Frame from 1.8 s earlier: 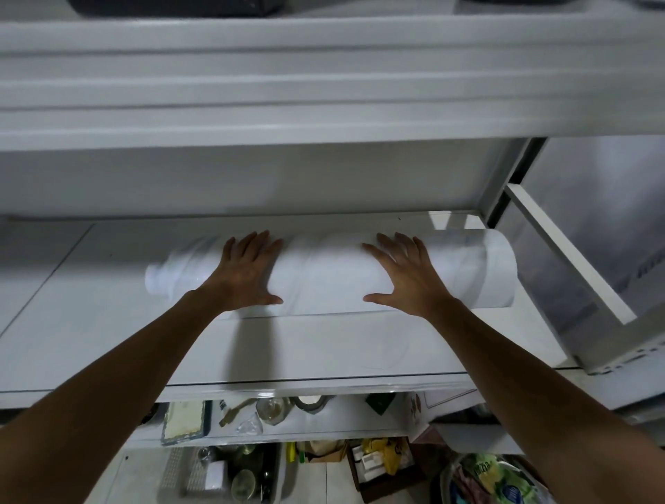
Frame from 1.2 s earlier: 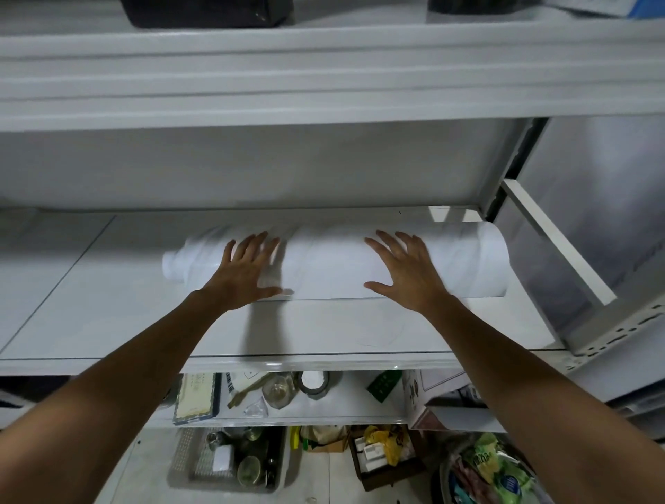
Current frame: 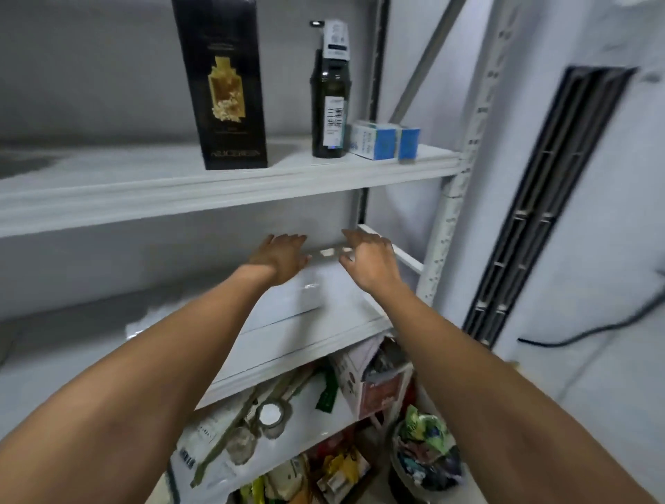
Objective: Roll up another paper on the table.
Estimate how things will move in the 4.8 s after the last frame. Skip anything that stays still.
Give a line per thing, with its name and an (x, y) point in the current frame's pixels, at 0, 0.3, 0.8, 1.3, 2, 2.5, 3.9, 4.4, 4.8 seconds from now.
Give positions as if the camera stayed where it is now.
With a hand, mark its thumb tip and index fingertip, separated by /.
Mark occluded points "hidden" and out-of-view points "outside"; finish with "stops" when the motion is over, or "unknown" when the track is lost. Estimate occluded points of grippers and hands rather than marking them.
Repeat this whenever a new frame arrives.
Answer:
left hand: (309, 251)/(305, 231) (399, 273)/(401, 243) outside unknown
right hand: (344, 251)/(346, 231) (459, 291)/(470, 261) unknown

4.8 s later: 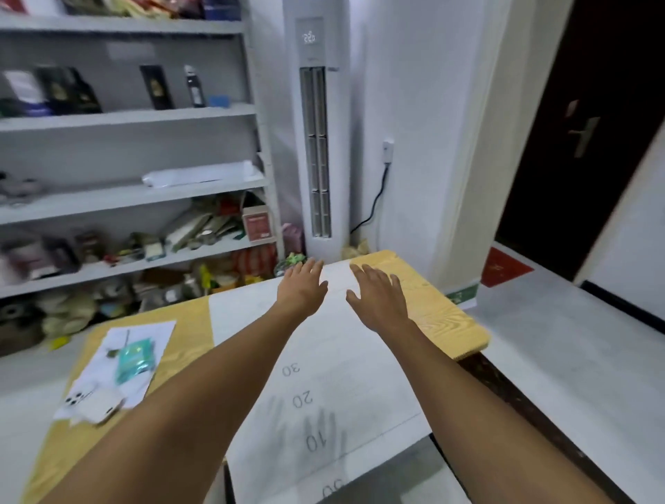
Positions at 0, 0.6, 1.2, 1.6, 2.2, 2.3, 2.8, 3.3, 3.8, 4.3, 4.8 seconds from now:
white paper sheet with grid and numbers: (317, 369) (317, 369) (317, 369) (317, 369) (314, 337) (312, 333) (307, 322) (308, 317) stops
left hand: (325, 277)/(320, 256) (284, 311)/(272, 292) (296, 320)/(284, 305) (319, 340)/(307, 329) (312, 344)/(298, 330) (310, 343)/(297, 329) (316, 357)/(305, 340) (315, 352)/(305, 338) (331, 368)/(328, 358) (317, 372)/(321, 358) (317, 368)/(314, 368)
right hand: (349, 287)/(353, 261) (321, 306)/(319, 280) (326, 307)/(323, 287) (338, 324)/(332, 308) (332, 366)/(330, 356) (327, 357)/(324, 347) (319, 344)/(316, 329) (341, 371)/(336, 369) (339, 358)/(334, 356) (346, 362)/(341, 353) (352, 354)/(351, 351)

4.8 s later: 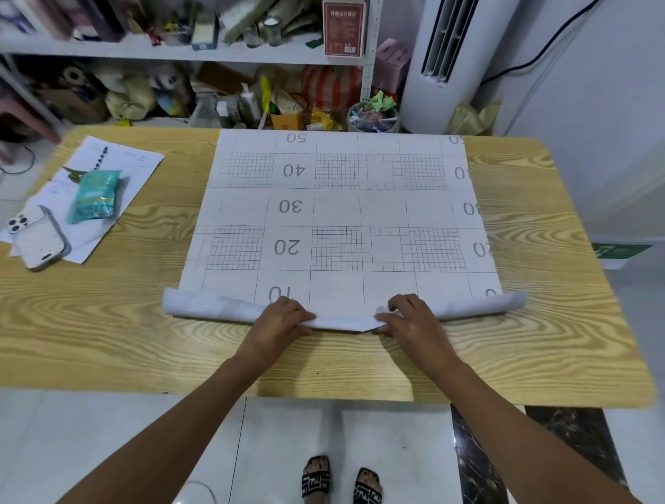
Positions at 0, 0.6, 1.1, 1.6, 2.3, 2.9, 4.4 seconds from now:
left hand: (312, 326)/(312, 315) (305, 317)/(304, 321) (308, 316)/(309, 320) (285, 328)/(296, 309) (287, 309)/(296, 306) (292, 308)/(288, 308) (286, 317)/(290, 302)
right hand: (381, 322)/(382, 314) (387, 320)/(389, 317) (370, 334)/(374, 321) (379, 320)/(378, 314) (382, 306)/(380, 309) (387, 323)/(393, 314) (387, 311)/(390, 309)

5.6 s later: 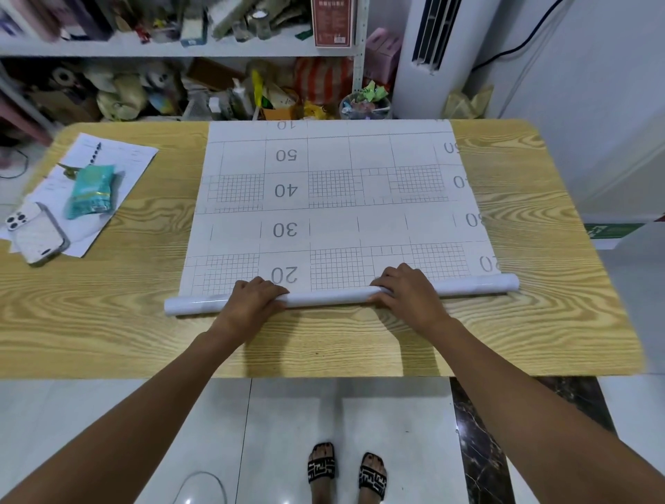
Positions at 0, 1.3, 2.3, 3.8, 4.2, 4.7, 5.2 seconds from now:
left hand: (285, 299)/(286, 292) (271, 298)/(275, 288) (275, 308)/(277, 291) (269, 297)/(269, 274) (263, 290)/(268, 284) (273, 315)/(272, 289) (260, 299)/(259, 276)
right hand: (372, 294)/(374, 285) (366, 299)/(371, 290) (380, 292)/(380, 286) (365, 298)/(372, 272) (368, 302)/(379, 283) (375, 292)/(381, 286) (363, 306)/(378, 287)

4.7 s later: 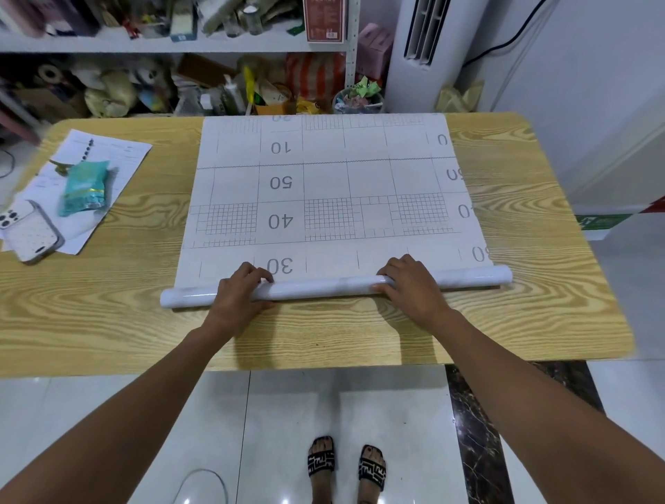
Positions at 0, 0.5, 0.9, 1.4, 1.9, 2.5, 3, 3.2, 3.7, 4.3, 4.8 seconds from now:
left hand: (273, 308)/(271, 282) (259, 293)/(258, 269) (249, 305)/(257, 284) (264, 308)/(261, 281) (257, 299)/(264, 284) (280, 305)/(276, 275) (274, 299)/(272, 284) (273, 295)/(271, 281) (261, 301)/(265, 283) (272, 308)/(269, 283) (254, 304)/(262, 291)
right hand: (373, 283)/(379, 277) (362, 297)/(376, 278) (371, 298)/(378, 280) (373, 289)/(372, 277) (373, 294)/(374, 273) (382, 297)/(386, 282) (382, 284)/(387, 268) (381, 289)/(388, 273) (384, 296)/(388, 270) (388, 287)/(393, 282) (383, 302)/(390, 278)

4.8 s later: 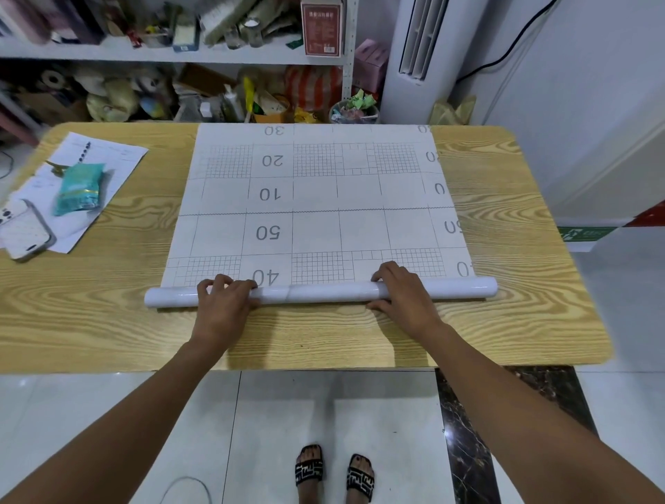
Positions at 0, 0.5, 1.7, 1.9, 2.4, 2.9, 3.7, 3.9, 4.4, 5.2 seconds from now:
left hand: (240, 305)/(249, 292) (265, 314)/(251, 279) (249, 298)/(247, 289) (253, 301)/(249, 286) (253, 309)/(249, 276) (247, 297)/(247, 287) (258, 309)/(248, 282) (259, 315)/(251, 287) (268, 300)/(254, 285) (265, 313)/(259, 279)
right hand: (368, 305)/(375, 282) (376, 296)/(373, 280) (370, 306)/(376, 274) (371, 302)/(380, 282) (374, 287)/(379, 277) (368, 291)/(380, 275) (376, 294)/(385, 278) (376, 292)/(382, 278) (367, 294)/(376, 278) (362, 294)/(365, 278)

